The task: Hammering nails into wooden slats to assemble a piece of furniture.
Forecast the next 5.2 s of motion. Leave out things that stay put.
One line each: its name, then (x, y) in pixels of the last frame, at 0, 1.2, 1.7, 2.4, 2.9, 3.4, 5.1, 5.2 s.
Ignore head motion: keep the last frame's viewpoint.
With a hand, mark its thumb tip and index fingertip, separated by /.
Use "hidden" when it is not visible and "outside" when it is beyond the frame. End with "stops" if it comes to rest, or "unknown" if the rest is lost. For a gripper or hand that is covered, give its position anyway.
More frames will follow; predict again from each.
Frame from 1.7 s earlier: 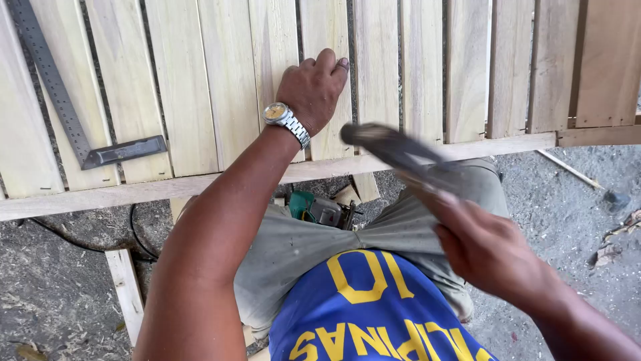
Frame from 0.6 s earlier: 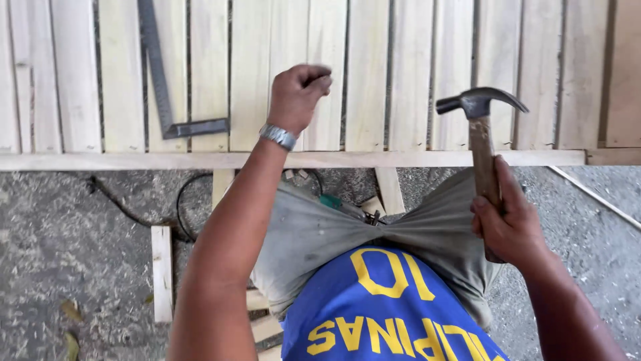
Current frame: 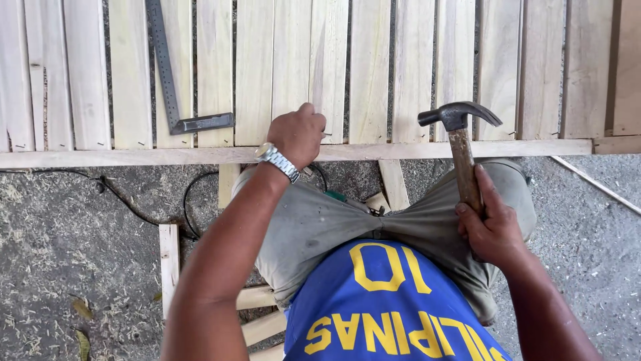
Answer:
claw hammer with wooden handle: (463, 162) (401, 161) (381, 157) (389, 157) (378, 154) (454, 47) (429, 72) (429, 72)
left hand: (317, 133)/(311, 134) (330, 149)/(330, 148) (324, 152)/(325, 151) (323, 153)/(328, 152) (328, 146)/(329, 145) (329, 143)/(321, 146) (310, 165)/(312, 166) (309, 164)/(312, 165)
right hand: (463, 211)/(480, 168) (420, 212)/(422, 167) (413, 207)/(407, 165) (420, 203)/(415, 166) (415, 197)/(398, 158) (433, 71)/(450, 27) (299, 95)/(300, 70) (299, 95)/(299, 70)

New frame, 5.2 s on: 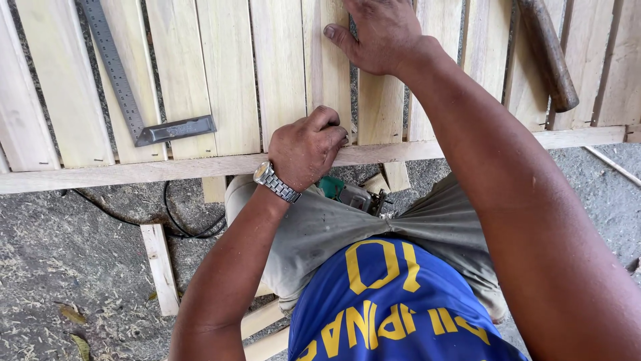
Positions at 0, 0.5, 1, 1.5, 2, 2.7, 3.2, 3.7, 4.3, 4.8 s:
claw hammer with wooden handle: (541, 35) (541, 35) (630, 51) outside (539, 210) (514, 207) (432, 170) (580, 45) (582, 12) (582, 12)
metal try square: (123, 95) (123, 95) (123, 95) (123, 95) (123, 95) (123, 95) (123, 95) (132, 117) outside outside
left hand: (335, 134)/(338, 136) (337, 135)/(340, 135) outside (429, 18)/(430, 5) (421, 24)/(414, 29) (434, 5)/(420, 18) outside (231, 126)/(219, 104) (268, 138)/(259, 115) (185, 75)/(175, 55)
right hand: (332, 29)/outside (332, 28)/outside (631, 45)/outside outside (529, 245)/(535, 244) (493, 258)/(511, 244) (451, 222)/(439, 186) (560, 107)/(588, 51) (529, 150)/(549, 134) (606, 74)/outside

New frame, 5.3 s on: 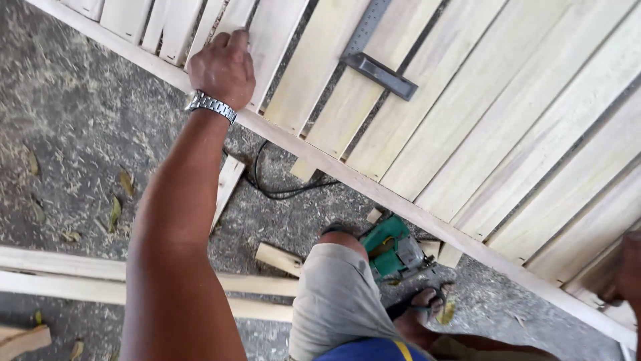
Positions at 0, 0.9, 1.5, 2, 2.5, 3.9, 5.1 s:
claw hammer with wooden handle: (576, 208) (499, 59) (309, 122) (272, 225) outside outside outside
wooden nail box with handle: outside outside outside outside outside (402, 319) (352, 321)
left hand: (239, 49)/(241, 37) (227, 22)/outside (260, 17)/outside (242, 11)/outside outside (386, 360)/(374, 342) (85, 306)/(119, 267)
right hand: (627, 236)/(619, 231) (481, 92)/(547, 43) (318, 144)/(320, 115) (254, 242)/(263, 223) outside outside outside

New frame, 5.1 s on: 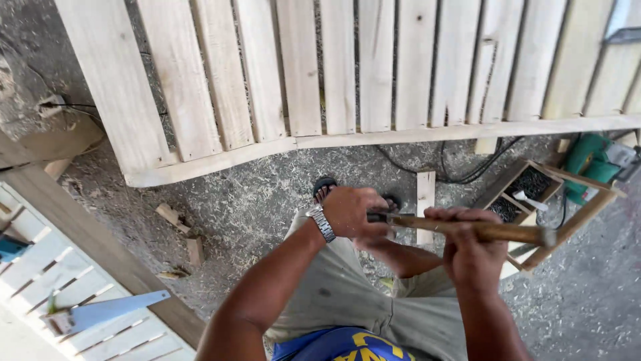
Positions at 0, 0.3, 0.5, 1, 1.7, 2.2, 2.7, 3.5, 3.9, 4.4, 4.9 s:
claw hammer with wooden handle: (446, 227) (360, 191) (353, 162) (329, 153) (319, 153) (325, 152) (373, 144) (368, 110) (381, 144) (400, 151) (411, 143)
left hand: (390, 231)/(383, 216) (331, 133)/(318, 132) (341, 132)/(333, 113) (323, 126)/(323, 124) (330, 130)/(321, 123) (338, 127)/(320, 119) (363, 107)/(360, 104) (361, 109)/(351, 104) (365, 109)/(359, 104) (394, 100)/(389, 98) (399, 109)/(399, 102)
right hand: (465, 227)/(464, 219) (394, 199)/(388, 186) (354, 164)/(357, 160) (305, 196)/(317, 185) (283, 192)/(289, 190) (303, 187)/(306, 186) (358, 189)/(363, 190) (348, 109)/(348, 108) (375, 192)/(380, 188) (377, 208)/(391, 200) (395, 191)/(412, 184)

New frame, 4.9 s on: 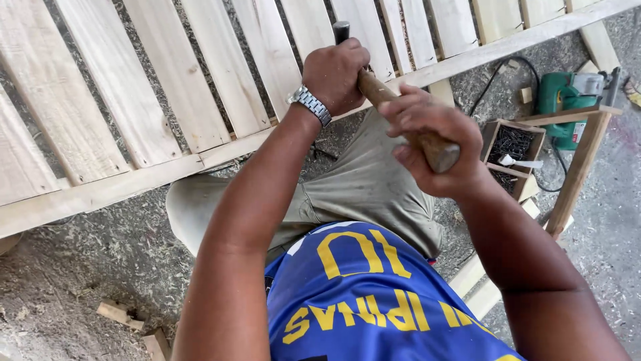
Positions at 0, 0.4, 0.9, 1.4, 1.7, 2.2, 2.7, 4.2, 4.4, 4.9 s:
claw hammer with wooden handle: (386, 98) (368, 40) (417, 75) (408, 49) (418, 61) (471, 97) (445, 11) (527, 72) (515, 52) (524, 47)
left hand: (359, 79)/(356, 70) (365, 61)/(350, 61) (380, 54)/(379, 46) (392, 55)/(386, 46) (391, 62)/(382, 61) (434, 54)/(428, 53) (424, 36)/(421, 34) (394, 77)/(390, 62) (394, 76)/(383, 69) (382, 72)/(368, 80)
right hand: (391, 145)/(407, 126) (350, 15)/(361, 11) (426, 131)/(438, 119) (412, 20)/(411, 24) (425, 77)/(438, 56) (485, 146)/(500, 133) outside (551, 85)/(558, 85) (569, 41)/(587, 40) (564, 45)/(567, 38)

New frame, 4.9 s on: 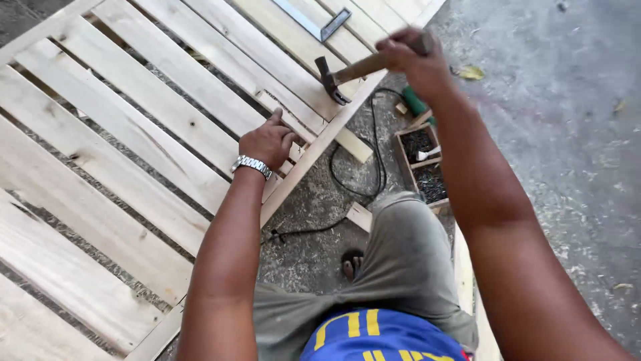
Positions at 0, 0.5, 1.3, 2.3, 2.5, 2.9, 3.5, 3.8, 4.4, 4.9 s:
claw hammer with wooden handle: (369, 65) (400, 63) (431, 41) (469, 58) (465, 17) (472, 17) outside outside outside outside
left hand: (295, 133)/(289, 145) (293, 130)/(291, 127) (352, 86)/(354, 75) (349, 96)/(353, 83) (348, 95)/(353, 82) (343, 94)/(351, 79) (343, 83)/(348, 76) (337, 88)/(347, 72) (340, 93)/(349, 78) (341, 91)/(349, 77)
right hand: (388, 51)/(387, 46) (430, 69)/(440, 62) (438, 14)/(443, 20) (472, 66)/(478, 58) (473, 38)/(478, 35) (488, 29)/(490, 25) outside outside outside outside

